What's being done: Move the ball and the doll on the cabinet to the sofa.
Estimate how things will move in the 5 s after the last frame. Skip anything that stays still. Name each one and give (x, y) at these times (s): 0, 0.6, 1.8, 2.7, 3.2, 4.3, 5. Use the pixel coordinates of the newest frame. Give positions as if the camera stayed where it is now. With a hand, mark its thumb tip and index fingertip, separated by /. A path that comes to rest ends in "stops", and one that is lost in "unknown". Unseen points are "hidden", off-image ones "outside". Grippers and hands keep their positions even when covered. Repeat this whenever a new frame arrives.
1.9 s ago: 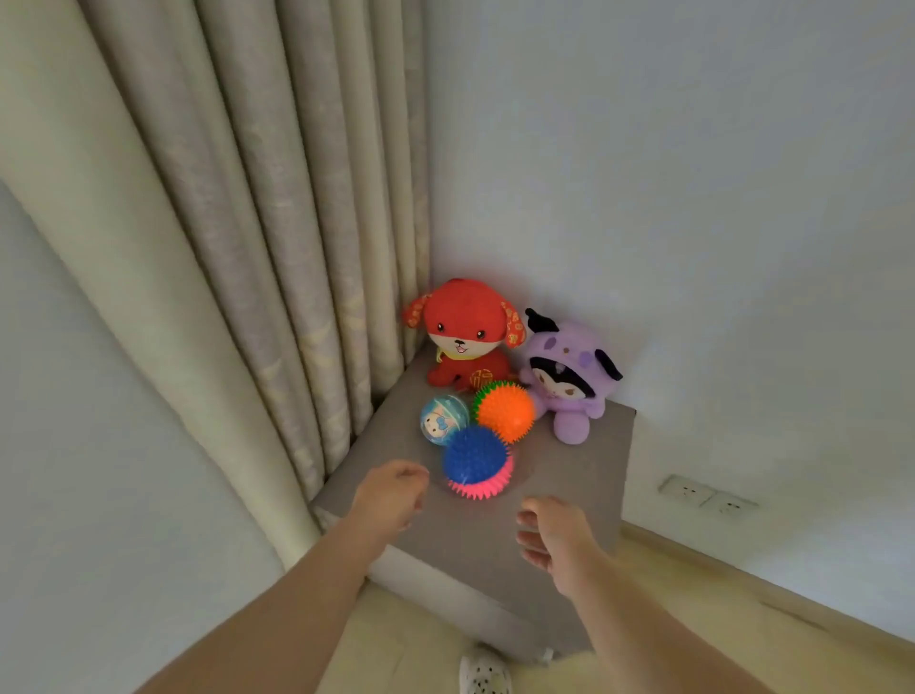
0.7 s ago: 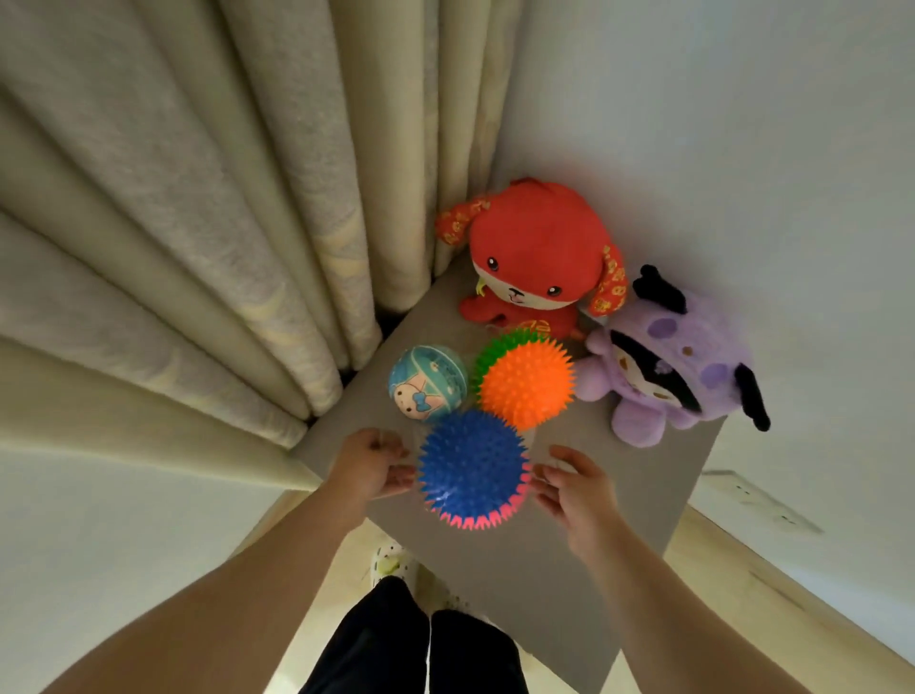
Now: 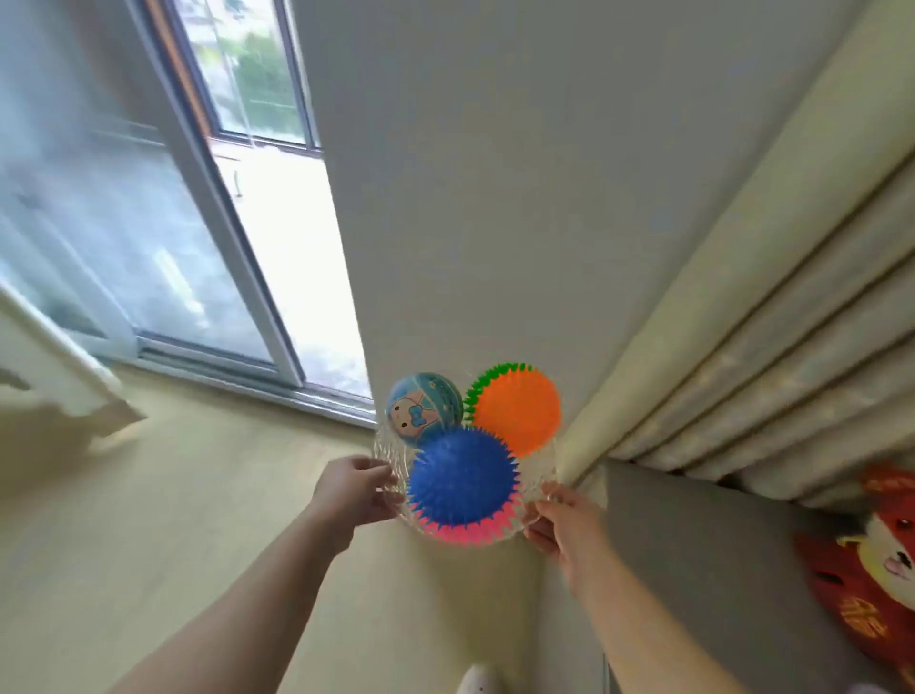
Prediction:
clear dish with three toy balls: (467, 458) outside hidden hidden outside outside outside
left hand: (387, 477)/(393, 475) outside unknown
right hand: (533, 513)/(537, 493) outside unknown

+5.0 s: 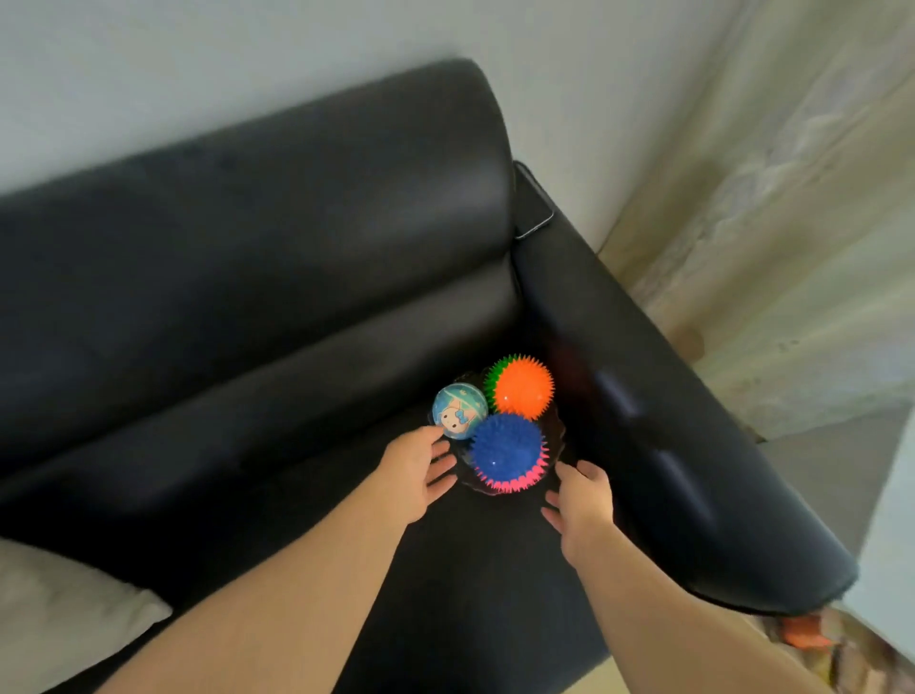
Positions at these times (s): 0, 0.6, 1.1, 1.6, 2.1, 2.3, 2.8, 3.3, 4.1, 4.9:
left hand: (446, 434)/(446, 434) outside unknown
right hand: (557, 464)/(574, 458) outside unknown

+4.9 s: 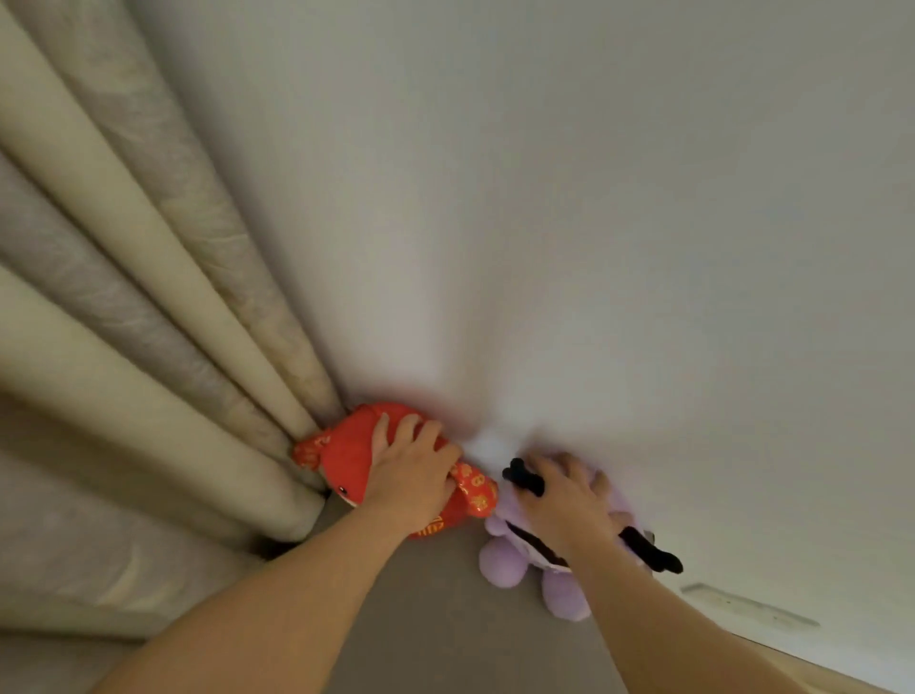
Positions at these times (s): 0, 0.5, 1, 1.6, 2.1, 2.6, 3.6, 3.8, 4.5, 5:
red plush dog: (393, 465) (398, 494) outside hidden hidden hidden hidden hidden hidden hidden
purple plush doll with black ears: (558, 532) (567, 536) outside hidden hidden hidden hidden hidden hidden hidden
left hand: (450, 480)/(455, 458) (477, 523)/(470, 522) outside unknown
right hand: (518, 478)/(523, 452) (536, 488)/(533, 480) outside unknown

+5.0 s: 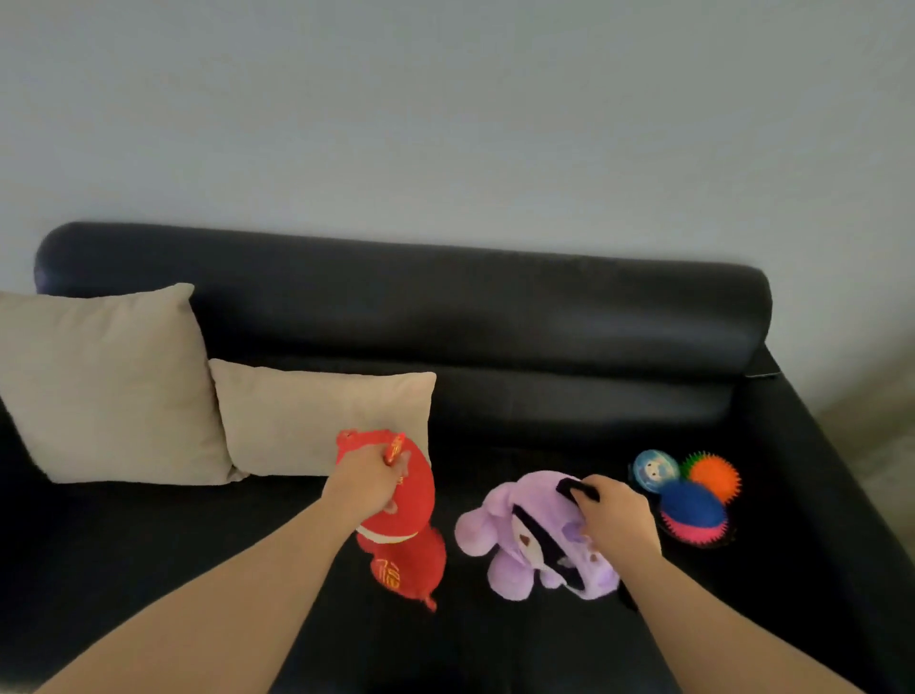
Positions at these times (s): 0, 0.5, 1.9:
red plush dog: (396, 514) (469, 433) (532, 414)
purple plush doll with black ears: (543, 535) (586, 453) (609, 429)
left hand: (403, 450)/(401, 477) (472, 398)/(467, 407) (536, 425)/(531, 384)
right hand: (566, 493)/(569, 493) (616, 432)/(615, 436) (613, 435)/(627, 414)

